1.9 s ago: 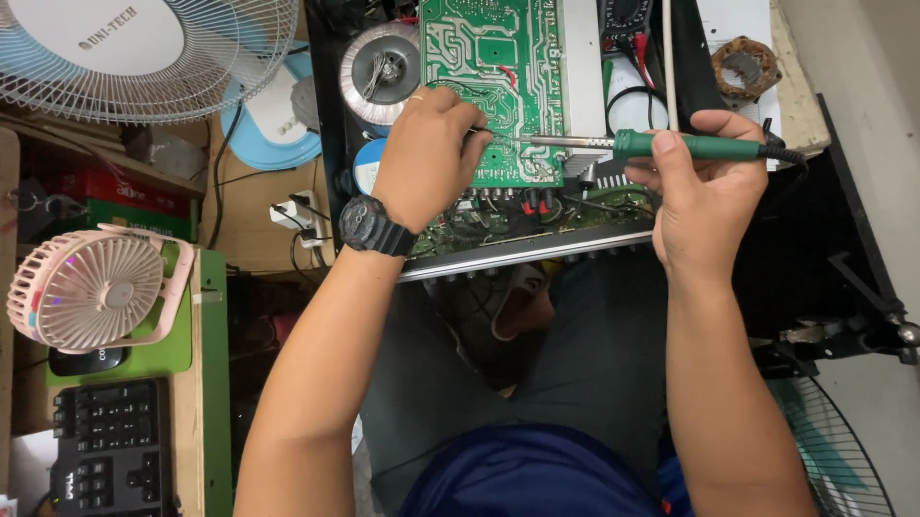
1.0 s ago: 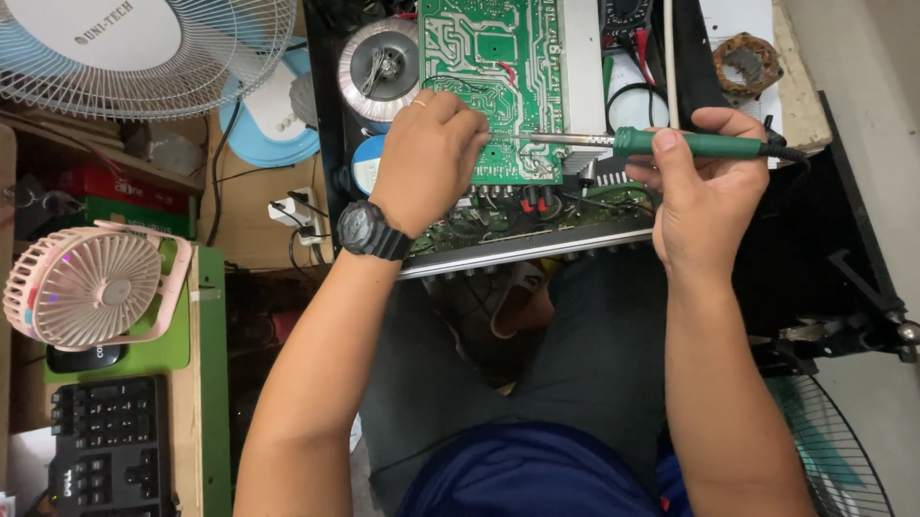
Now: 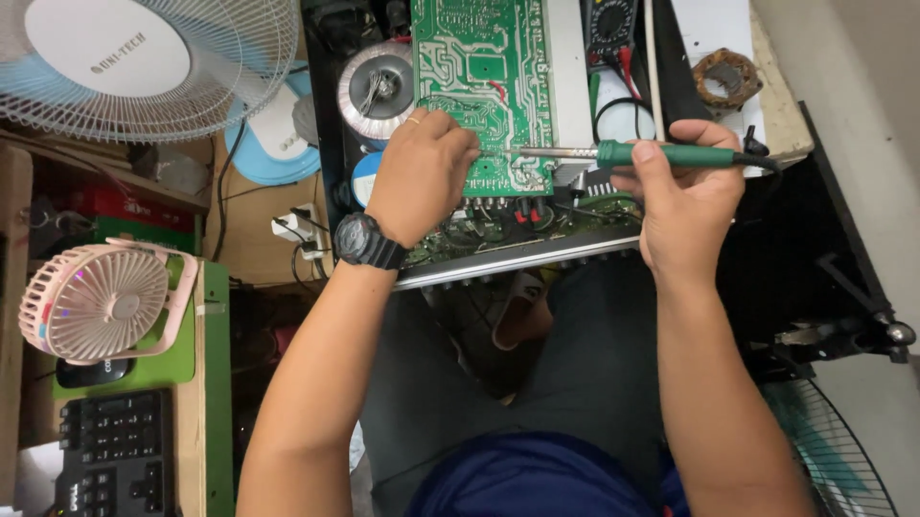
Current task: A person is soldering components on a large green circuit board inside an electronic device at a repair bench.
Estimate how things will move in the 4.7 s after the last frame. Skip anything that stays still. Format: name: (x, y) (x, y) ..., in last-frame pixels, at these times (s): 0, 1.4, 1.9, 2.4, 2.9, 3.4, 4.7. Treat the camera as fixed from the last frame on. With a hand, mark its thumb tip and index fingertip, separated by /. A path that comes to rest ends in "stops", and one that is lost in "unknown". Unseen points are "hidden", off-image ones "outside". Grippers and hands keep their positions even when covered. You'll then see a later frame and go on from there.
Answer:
thin metal tweezers: (484, 151) (482, 150) (468, 134) (482, 141) stops
left hand: (476, 149)/(472, 149) (471, 145)/(471, 148) (469, 132)/(463, 139) (486, 134)/(484, 138) stops

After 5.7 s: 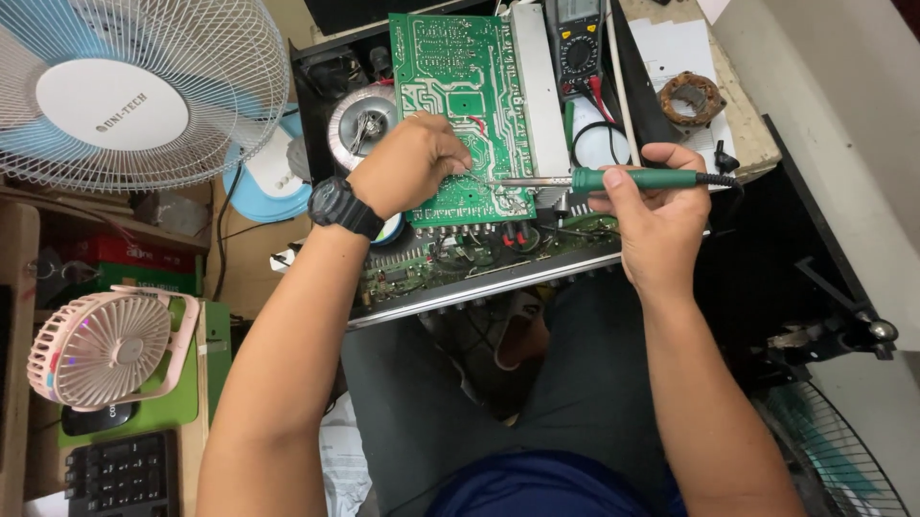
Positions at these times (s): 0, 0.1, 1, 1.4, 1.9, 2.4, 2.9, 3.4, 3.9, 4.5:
green soldering iron: (607, 180) (607, 179) (607, 180) (608, 179) (608, 179) (607, 181) (606, 182) (606, 183) (605, 182) (612, 204)
right hand: (616, 170)/(650, 154) (616, 170)/(651, 153) (615, 171)/(650, 154) (615, 170)/(651, 152) (616, 171)/(651, 154) (617, 172)/(650, 154) (616, 172)/(651, 154) (615, 174)/(650, 157) (615, 175)/(650, 155) (624, 194)/(658, 182)

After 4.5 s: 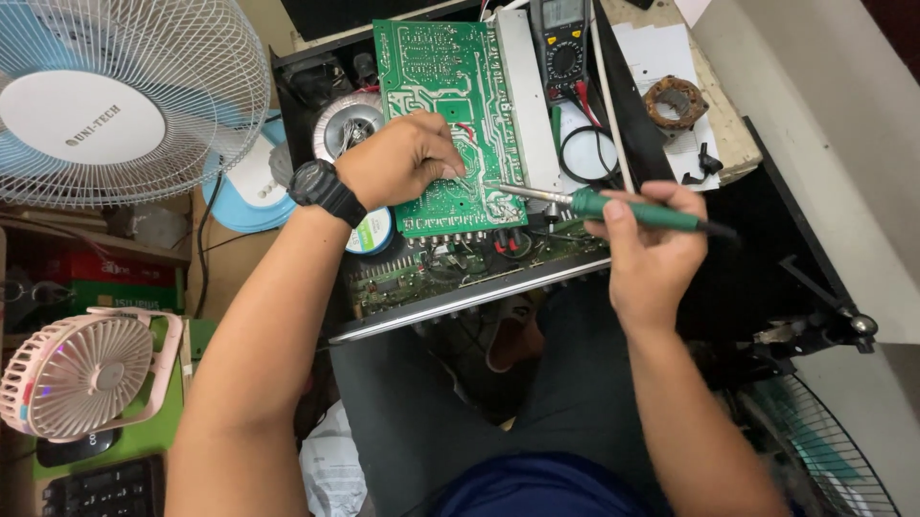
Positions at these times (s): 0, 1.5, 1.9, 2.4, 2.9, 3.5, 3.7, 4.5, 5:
green soldering iron: (605, 208) (584, 227) (579, 234) (578, 233) (584, 230) stops
right hand: (617, 199)/(649, 186) (583, 223)/(620, 215) (579, 236)/(615, 226) (579, 236)/(614, 227) (586, 233)/(621, 224) (581, 234)/(617, 224) (582, 233)/(618, 223) stops

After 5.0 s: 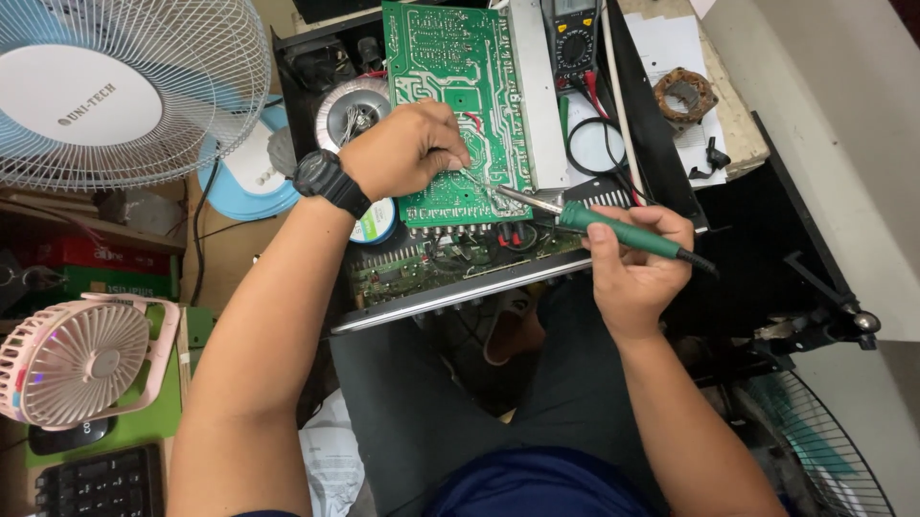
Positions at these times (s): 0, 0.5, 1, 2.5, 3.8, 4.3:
green soldering iron: (595, 223) (593, 222) (593, 222) (607, 218) (793, 93) (767, 66)
thin metal tweezers: (464, 172) (465, 171) (465, 172) (461, 151) (482, 209) (493, 209)
left hand: (466, 162)/(464, 163) (466, 162)/(464, 163) (466, 161)/(463, 164) (455, 141)/(464, 142) (474, 214)/(483, 202) (484, 220)/(479, 211)
right hand: (597, 222)/(632, 214) (593, 221)/(631, 214) (592, 221)/(631, 213) (617, 217)/(645, 212) (776, 89)/(830, 59) (730, 68)/(794, 35)

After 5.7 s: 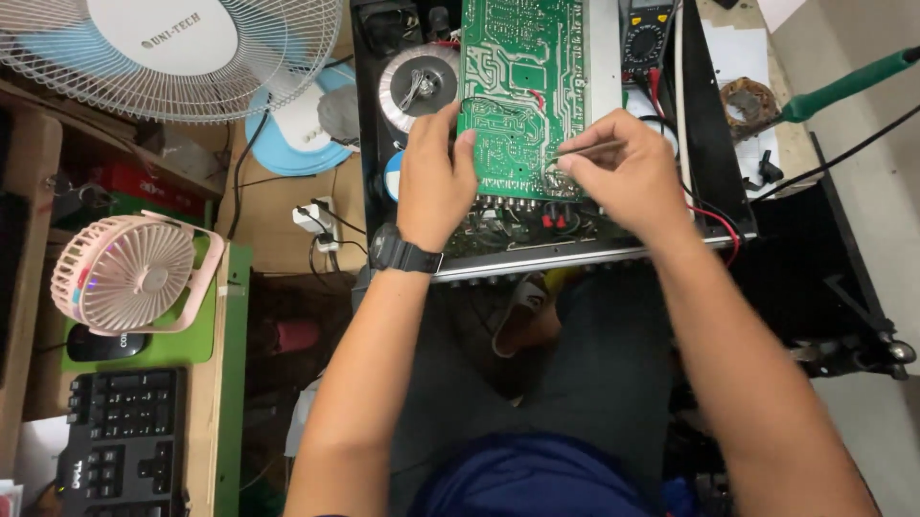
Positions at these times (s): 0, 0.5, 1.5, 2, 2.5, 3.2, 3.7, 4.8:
thin metal tweezers: (586, 148) (553, 149) (544, 155) (545, 156) (544, 154) (545, 154) (546, 154) (547, 163)
right hand: (565, 163)/(578, 147) (568, 147)/(554, 149) (557, 146)/(550, 151) (556, 145)/(547, 151) (554, 146)/(547, 152) (555, 147)/(549, 153) (560, 145)/(551, 151) (556, 163)/(553, 164)

